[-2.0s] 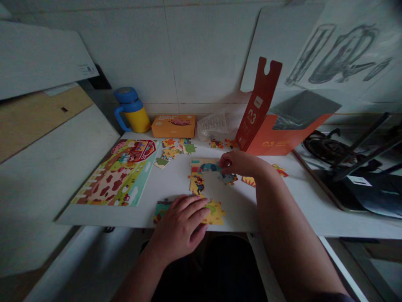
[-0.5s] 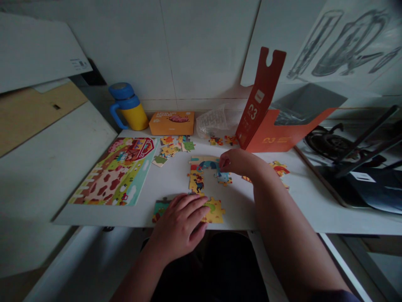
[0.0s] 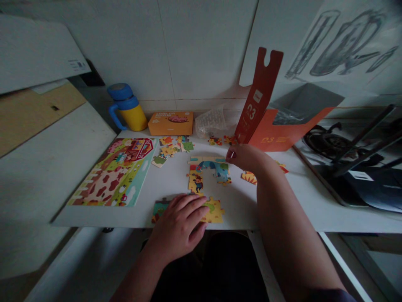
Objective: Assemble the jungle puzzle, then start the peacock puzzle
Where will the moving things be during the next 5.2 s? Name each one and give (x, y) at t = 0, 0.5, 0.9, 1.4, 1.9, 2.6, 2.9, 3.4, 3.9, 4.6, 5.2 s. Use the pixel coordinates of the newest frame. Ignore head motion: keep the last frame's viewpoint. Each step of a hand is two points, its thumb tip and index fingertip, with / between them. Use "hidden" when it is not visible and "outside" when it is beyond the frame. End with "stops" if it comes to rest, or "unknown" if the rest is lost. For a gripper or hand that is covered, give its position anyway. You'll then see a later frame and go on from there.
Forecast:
yellow corner puzzle piece with red leaves: (249, 177) (249, 177) (249, 177) (249, 177) (251, 175) (222, 188) (214, 191) (216, 194) (231, 217) (226, 218) (225, 218)
left hand: (203, 223)/(211, 211) (208, 227)/(212, 211) (209, 228)/(211, 213) (208, 227)/(211, 213) (207, 226)/(210, 214) (205, 226)/(207, 216) stops
right hand: (230, 160)/(228, 160) (236, 155)/(239, 156) (236, 151)/(240, 153) (242, 141)/(243, 145) (248, 178)/(253, 171) (223, 181)/(224, 175) (216, 188)/(217, 180) (219, 186)/(218, 180) (232, 204)/(232, 200) (229, 205)/(232, 204) (228, 205)/(228, 206)

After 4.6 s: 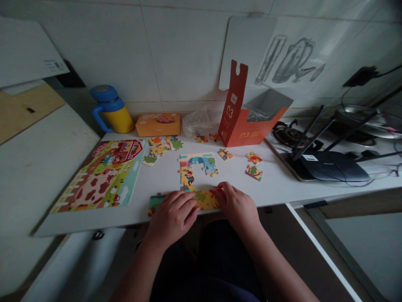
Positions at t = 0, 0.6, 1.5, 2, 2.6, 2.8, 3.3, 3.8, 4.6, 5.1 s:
red lion puzzle piece: (254, 157) (254, 157) (254, 155) (231, 169) (215, 184) (214, 183) stops
left hand: (195, 208)/(198, 204) (195, 208)/(198, 204) (194, 208)/(198, 204) (194, 208)/(199, 204) (195, 208)/(199, 204) (195, 208)/(199, 203) (194, 208)/(199, 203) (194, 208)/(199, 203) (223, 206)/(221, 190) (224, 209)/(222, 192)
right hand: (218, 191)/(220, 192) (216, 192)/(217, 193) (249, 160)/(256, 155) (229, 167)/(231, 166) (217, 180)/(212, 175) (215, 182)/(211, 173) (214, 186)/(215, 175) (214, 185)/(215, 177) (222, 172)/(216, 170) (220, 173)/(216, 173)

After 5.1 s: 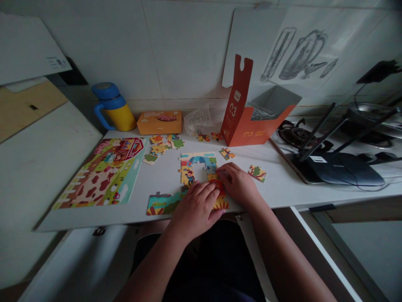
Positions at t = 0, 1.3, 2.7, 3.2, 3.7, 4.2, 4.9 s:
left hand: (224, 211)/(222, 193) (220, 203)/(217, 190) (223, 207)/(216, 187) (223, 207)/(216, 188) (223, 207)/(217, 190) stops
right hand: (221, 174)/(217, 173) (219, 175)/(221, 179) (226, 174)/(221, 175) (222, 177)/(218, 178) (223, 177)/(220, 180) (226, 174)/(222, 175) (232, 172)/(229, 164)

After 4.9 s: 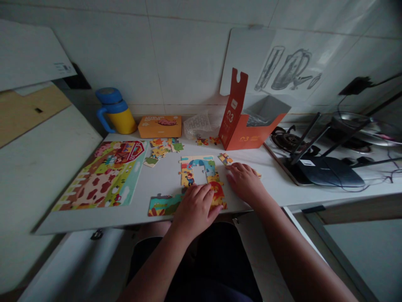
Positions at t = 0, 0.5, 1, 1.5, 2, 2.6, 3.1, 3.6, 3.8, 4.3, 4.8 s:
tree trunk puzzle piece: (225, 159) (224, 158) (235, 168) (241, 193) (240, 197) (200, 217) (159, 193) (159, 188) stops
left hand: (220, 206)/(217, 192) (217, 204)/(215, 195) (216, 203)/(216, 193) (216, 202)/(217, 193) (218, 204)/(219, 191) (204, 228)/(201, 202) (155, 192)/(159, 182) (153, 188)/(158, 180) (152, 188)/(158, 179) (153, 188)/(157, 179) (151, 188)/(154, 180)
right hand: (230, 174)/(227, 167) (225, 161)/(233, 160) (237, 170)/(239, 166) (243, 195)/(245, 191) (241, 200)/(245, 200) (206, 219)/(209, 217) (212, 200)/(211, 199) (208, 200)/(207, 196) stops

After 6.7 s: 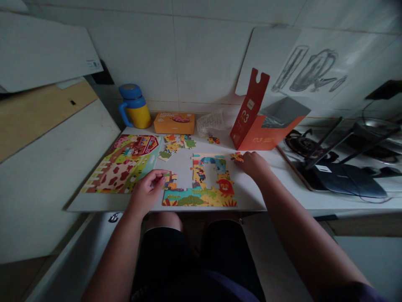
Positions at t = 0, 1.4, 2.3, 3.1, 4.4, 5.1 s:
tree trunk puzzle piece: (170, 180) (169, 179) (158, 173) (163, 175) (168, 168) (172, 169)
orange and yellow puzzle piece: (237, 157) (240, 189) (173, 181) (176, 173) (184, 169) (181, 169)
left hand: (166, 178)/(167, 173) (165, 177)/(165, 172) (151, 172)/(148, 170) (158, 173)/(155, 170) (165, 164)/(166, 161) (166, 170)/(173, 167)
right hand: (235, 161)/(243, 160) (244, 192)/(245, 188) (180, 181)/(176, 174) (181, 172)/(180, 167) (188, 167)/(188, 164) (185, 165)/(185, 162)

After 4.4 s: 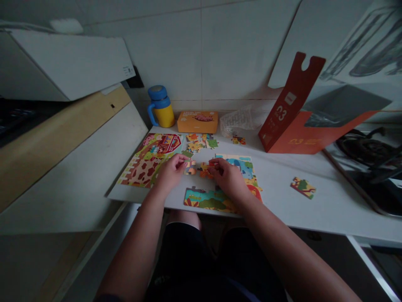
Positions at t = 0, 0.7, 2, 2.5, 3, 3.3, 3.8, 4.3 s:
yellow and blue puzzle piece: (201, 138) (201, 138) hidden hidden hidden (207, 145) (202, 162) (195, 177)
left hand: (187, 164)/(188, 160) (187, 169)/(195, 167) (190, 171)/(196, 171) (190, 170)/(196, 170) (189, 170)/(196, 171) (189, 170)/(195, 171) (188, 164)/(193, 163) (187, 164)/(191, 167)
right hand: (210, 168)/(210, 164) (207, 165)/(206, 162) (203, 137)/(210, 134) unknown

